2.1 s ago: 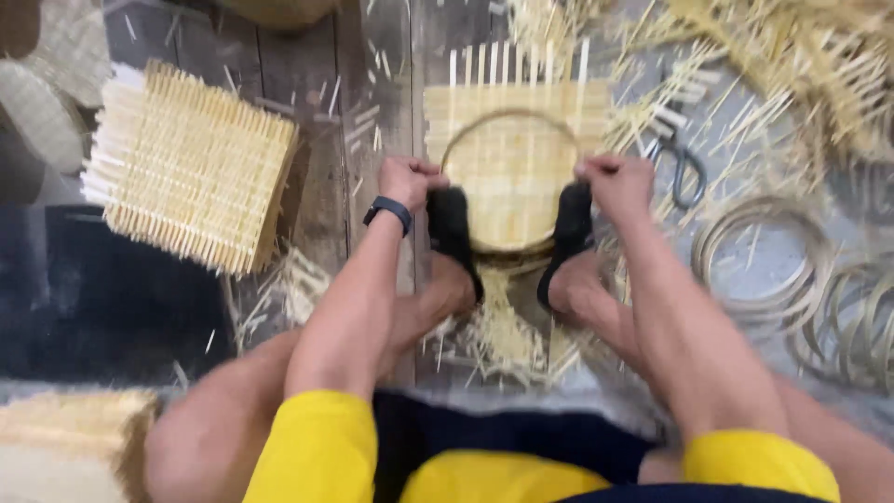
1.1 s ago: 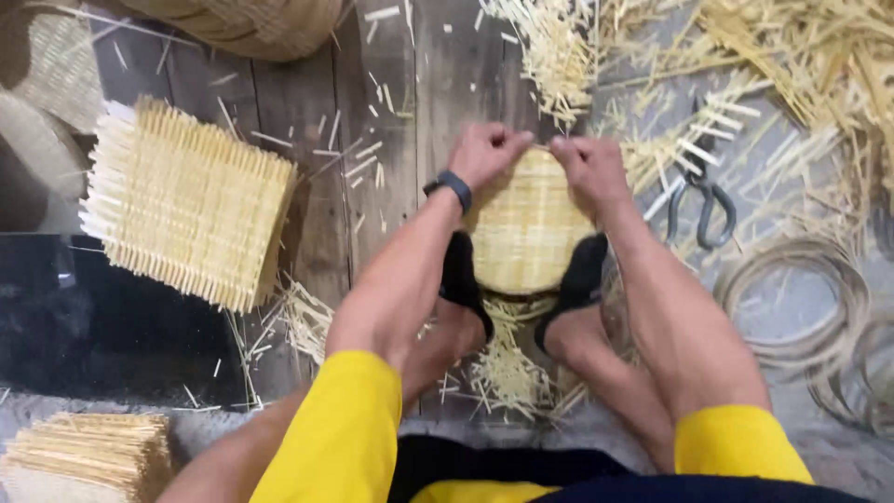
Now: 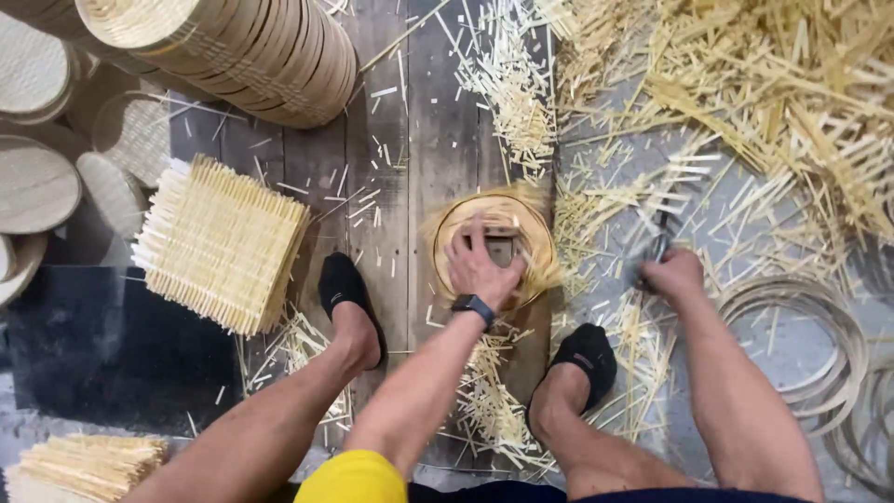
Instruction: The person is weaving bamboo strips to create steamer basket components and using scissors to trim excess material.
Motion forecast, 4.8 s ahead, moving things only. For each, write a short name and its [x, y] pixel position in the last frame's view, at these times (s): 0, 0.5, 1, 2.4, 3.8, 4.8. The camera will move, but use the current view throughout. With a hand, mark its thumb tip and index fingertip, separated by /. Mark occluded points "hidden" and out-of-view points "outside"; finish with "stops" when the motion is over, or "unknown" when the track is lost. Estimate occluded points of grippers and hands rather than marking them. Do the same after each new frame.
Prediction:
large metal scissors: [659, 240] [634, 258] [592, 272] [595, 248] [583, 237] [585, 245]
round wooden mold with block handle: [493, 251] [491, 260] [502, 252] [504, 260] [511, 260] [496, 259]
woven bamboo mat: [494, 249] [490, 259] [502, 252] [504, 258] [511, 259] [496, 259]
thin bamboo hoop: [493, 251] [491, 260] [502, 252] [504, 260] [511, 260] [496, 259]
left hand: [518, 260]/[477, 211] [495, 282]/[517, 232] [531, 277]/[515, 227] [522, 311]/[498, 219] [541, 292]/[509, 234] [533, 286]/[500, 222]
right hand: [647, 263]/[655, 254] [601, 284]/[599, 291] [584, 289]/[625, 281] [615, 258]/[629, 251] [583, 253]/[622, 240] [599, 260]/[622, 244]

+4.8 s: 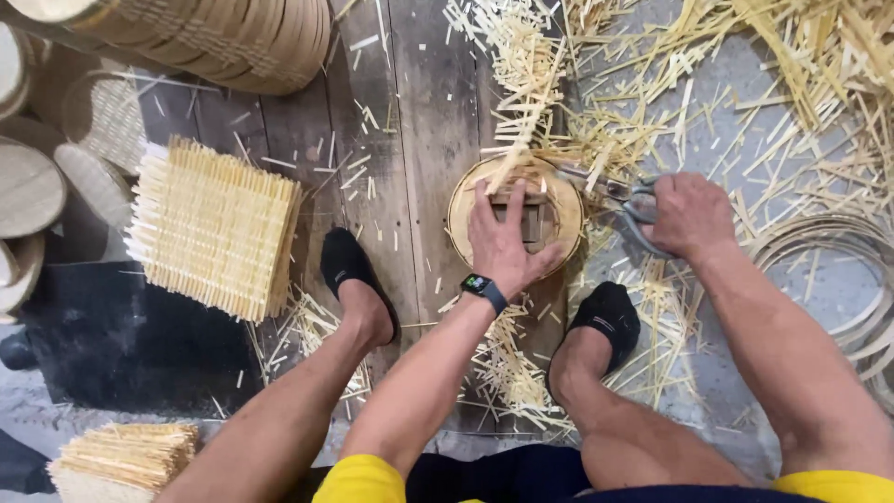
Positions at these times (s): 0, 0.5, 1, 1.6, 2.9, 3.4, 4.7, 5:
large metal scissors: [619, 200] [608, 195] [611, 194] [633, 206] [676, 208] stops
round wooden mold with block handle: [515, 219] [517, 224] [512, 227] [504, 232] [517, 257] [528, 248] [545, 218] [575, 244]
woven bamboo mat: [515, 219] [517, 224] [512, 227] hidden hidden hidden hidden [504, 248]
thin bamboo hoop: [515, 219] [517, 224] [512, 227] [504, 232] [517, 257] [528, 248] [535, 207] [504, 248]
left hand: [558, 247]/[519, 178] [524, 272]/[551, 206] [523, 261]/[546, 239] [540, 268]/[479, 189] [503, 182]/[499, 177] [464, 233]/[459, 232] [492, 199]/[497, 186] [445, 238]/[442, 242]
right hand: [634, 212]/[663, 192] [613, 207]/[646, 181] [626, 205]/[643, 195] [634, 226]/[671, 204] [568, 259]/[582, 255] [587, 256]/[584, 259] [538, 251]/[580, 214] [604, 266]/[594, 221]

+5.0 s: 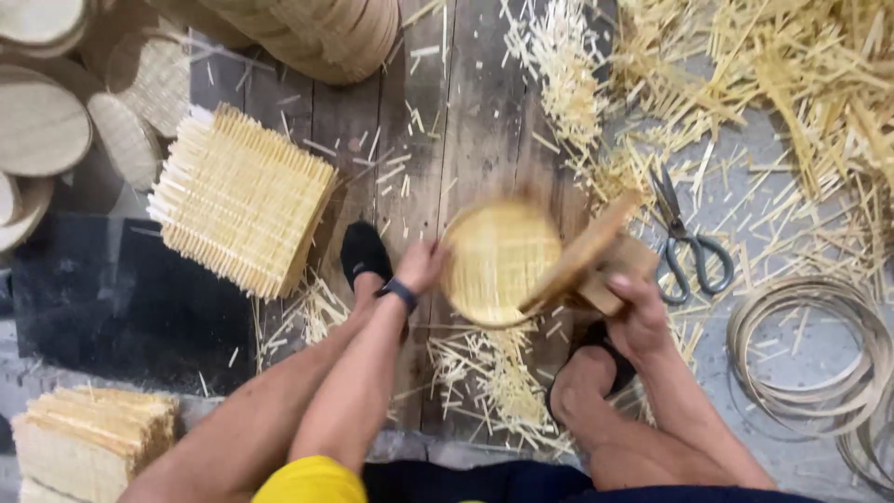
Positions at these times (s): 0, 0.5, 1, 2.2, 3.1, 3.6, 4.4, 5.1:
round wooden mold with block handle: [590, 258] [604, 256] [539, 228] hidden hidden hidden hidden hidden
woven bamboo mat: [503, 263] outside hidden hidden hidden hidden hidden hidden
thin bamboo hoop: [503, 263] outside hidden hidden hidden hidden hidden hidden
woven bamboo mat: [243, 198] [243, 198] [243, 198] [523, 211] [528, 218] stops
thin bamboo hoop: hidden hidden hidden hidden [869, 242] [615, 374] [556, 257] [534, 223]
left hand: [448, 246]/[443, 250] [523, 193]/[518, 187] [336, 202]/[312, 179] [456, 222]/[448, 216] [576, 203]/[594, 197] [548, 216]/[569, 249] [457, 170]/[484, 186] [463, 208]/[458, 202]
right hand: [618, 279]/[606, 240] [639, 288]/[623, 245] [581, 267]/[576, 255] [576, 233]/[595, 225] [710, 312]/[711, 313] [582, 268]/[586, 252] [693, 183]/[642, 204] [610, 218]/[618, 212]

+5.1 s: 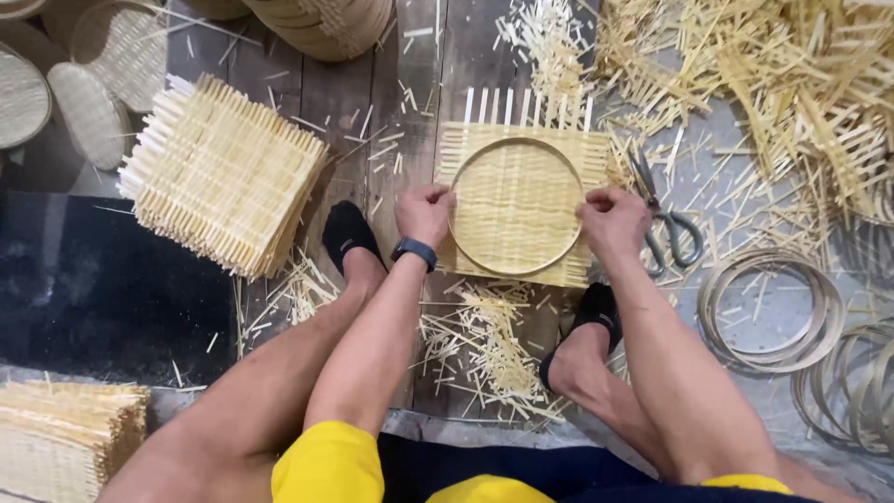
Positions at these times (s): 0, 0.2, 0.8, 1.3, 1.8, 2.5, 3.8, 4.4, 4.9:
large metal scissors: [658, 215] [658, 215] [658, 215] [658, 215] [658, 215] [658, 215] [637, 241] [576, 255] [616, 247]
round wooden mold with block handle: hidden hidden hidden hidden hidden hidden [536, 180] [520, 204] [527, 206]
woven bamboo mat: [520, 196] [520, 196] [520, 196] [520, 196] [533, 191] [502, 211] [547, 175] [528, 198] [532, 199]
thin bamboo hoop: [517, 205] [514, 201] [514, 208] [515, 209] [520, 206] [501, 216] [536, 180] [520, 204] [527, 206]
left hand: [448, 191]/[442, 186] [448, 188]/[444, 178] [451, 193]/[444, 192] [452, 195]/[445, 195] [504, 140]/[508, 131] [495, 151]/[487, 166] [553, 219]/[557, 148] [546, 224]/[532, 156] [556, 230]/[524, 166]
right hand: [586, 200]/[592, 195] [578, 202]/[589, 205] [580, 203]/[589, 196] [578, 204]/[587, 199] [470, 265]/[481, 206] [529, 158]/[534, 179] [614, 260]/[632, 266] [562, 262]/[568, 280] [619, 270]/[647, 258]

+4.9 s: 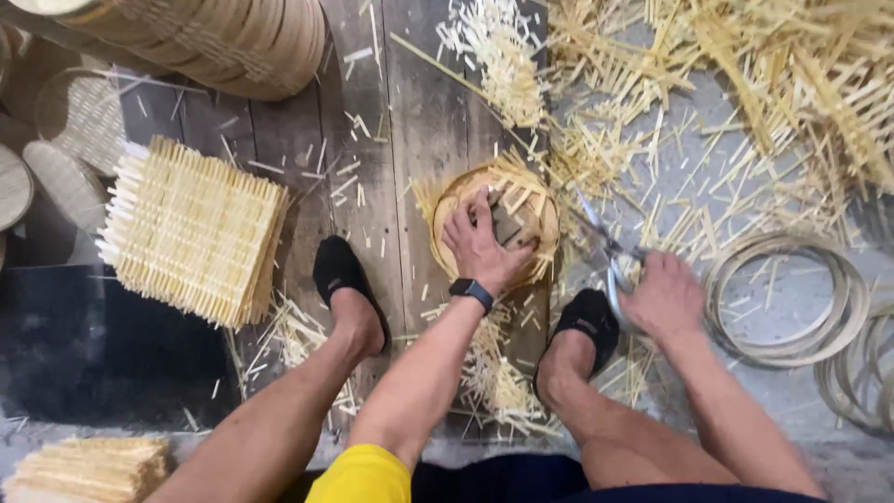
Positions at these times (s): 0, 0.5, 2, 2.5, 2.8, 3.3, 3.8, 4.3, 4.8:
large metal scissors: [612, 251] [583, 233] [580, 210] [579, 214] [576, 211] [576, 211] [595, 219] [582, 217] [590, 213]
round wooden mold with block handle: [494, 226] [498, 225] [493, 235] [501, 243] [501, 245] [504, 243] [507, 254] [497, 242] [496, 239]
woven bamboo mat: [492, 224] [495, 222] [492, 233] [501, 243] [501, 246] [504, 243] [506, 254] [497, 242] [496, 239]
thin bamboo hoop: [494, 226] [498, 225] [493, 235] [501, 243] [501, 245] [504, 243] [507, 254] [497, 242] [496, 239]
left hand: [533, 246]/[483, 185] [534, 237]/[477, 188] [530, 248]/[483, 191] [517, 266]/[516, 198] [507, 275]/[531, 214] [502, 233]/[460, 166] [513, 239]/[456, 172] [527, 266]/[475, 197] [518, 284]/[506, 199]
right hand: [616, 279]/[651, 261] [589, 258]/[618, 245] [590, 227]/[614, 202] [598, 228]/[617, 208] [593, 224]/[620, 209] [587, 236]/[623, 204] [605, 229]/[620, 221] [607, 231]/[623, 225] [603, 231]/[628, 218]

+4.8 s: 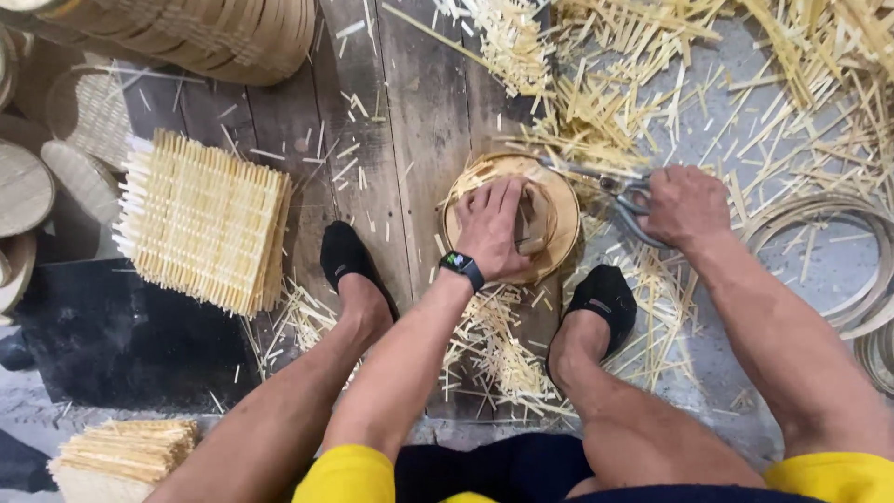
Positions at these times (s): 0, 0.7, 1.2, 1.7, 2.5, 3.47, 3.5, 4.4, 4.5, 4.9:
large metal scissors: [615, 184] [608, 190] [610, 186] [665, 160] [669, 175] [669, 175] [669, 175] [623, 212] [644, 204] [674, 179]
left hand: [536, 264]/[521, 175] [530, 251]/[503, 172] [546, 239]/[518, 183] [542, 280]/[553, 191] [514, 147]/[503, 149] [462, 242]/[441, 237] [464, 250]/[437, 247] [482, 261]/[470, 252] [476, 255]/[474, 252] [489, 261]/[489, 252]
right hand: [630, 203]/[658, 188] [634, 204]/[651, 187] [624, 202]/[653, 188] [640, 191]/[691, 186] [577, 197]/[582, 191] [622, 231]/[645, 219] [638, 226]/[670, 211] [629, 233]/[660, 224] [634, 227]/[667, 222] [574, 226]/[576, 223]

